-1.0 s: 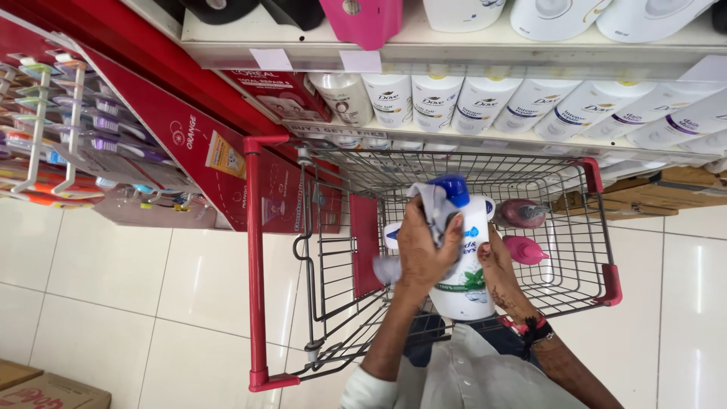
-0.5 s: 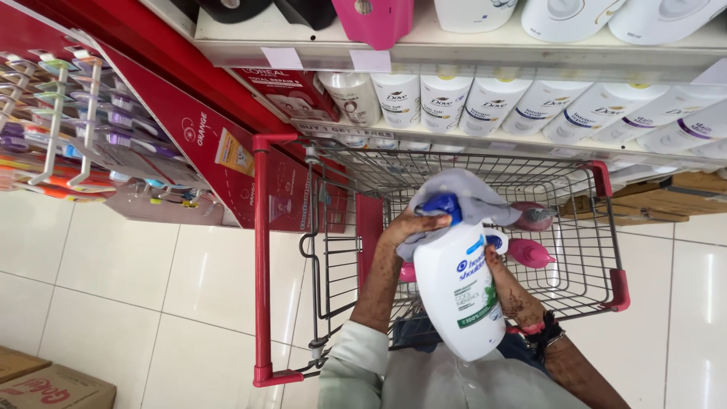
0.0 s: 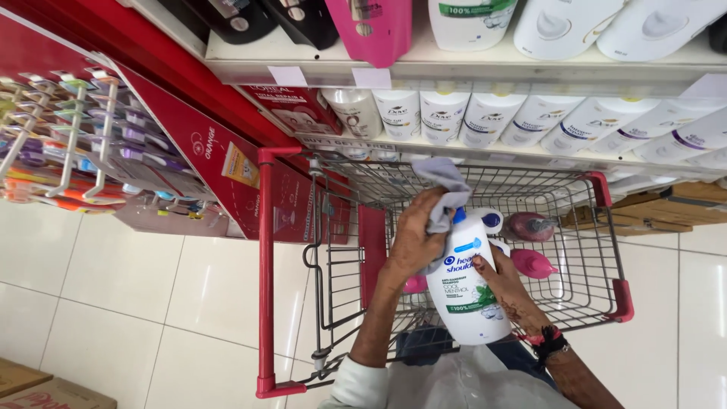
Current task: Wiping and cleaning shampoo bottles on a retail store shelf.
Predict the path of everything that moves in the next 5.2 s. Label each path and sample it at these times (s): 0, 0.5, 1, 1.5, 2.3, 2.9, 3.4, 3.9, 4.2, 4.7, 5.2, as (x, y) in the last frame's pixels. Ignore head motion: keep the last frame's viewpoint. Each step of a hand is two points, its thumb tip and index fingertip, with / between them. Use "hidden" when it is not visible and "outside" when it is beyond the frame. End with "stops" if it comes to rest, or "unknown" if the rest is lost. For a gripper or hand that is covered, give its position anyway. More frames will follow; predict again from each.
white Head & Shoulders Cool Menthol shampoo bottle with blue pump: (468, 282) (463, 281) (474, 260) (479, 252) (473, 245) (434, 224) (419, 162) outside hidden hidden hidden
grey cleaning cloth: (444, 187) (439, 206) (430, 259) (451, 320) (462, 330) (451, 312) stops
left hand: (454, 218)/(448, 191) (446, 185)/(441, 187) (422, 227)/(439, 232) (412, 267)/(448, 258) (421, 257)/(425, 245) (438, 253)/(413, 228) (412, 203)/(369, 163) (285, 2)/outside unknown
right hand: (474, 259)/(468, 247) (463, 264)/(466, 244) (496, 244)/(485, 238) (508, 244)/(493, 232) (500, 229)/(484, 224) (440, 254)/(458, 210) (432, 195)/(448, 150) outside unknown

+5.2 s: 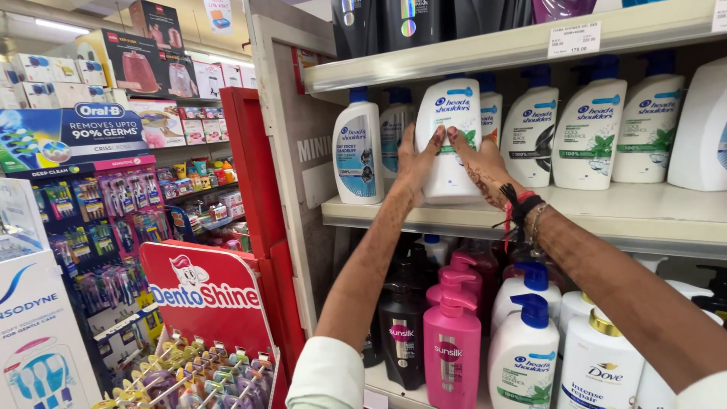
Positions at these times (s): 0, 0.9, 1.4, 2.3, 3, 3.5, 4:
white Head & Shoulders Cool Menthol shampoo bottle with blue pump: (449, 139) (439, 142) (450, 145) (603, 137) (609, 149) hidden hidden
left hand: (441, 131)/(421, 124) (430, 155)/(413, 146) (433, 161)/(425, 158) (572, 172)/(549, 137) (577, 191)/(552, 146) outside outside
right hand: (450, 131)/(452, 149) (440, 158)/(440, 154) (458, 157)/(454, 151) (621, 155)/(612, 134) (629, 170)/(624, 152) (659, 313)/(670, 298) unknown

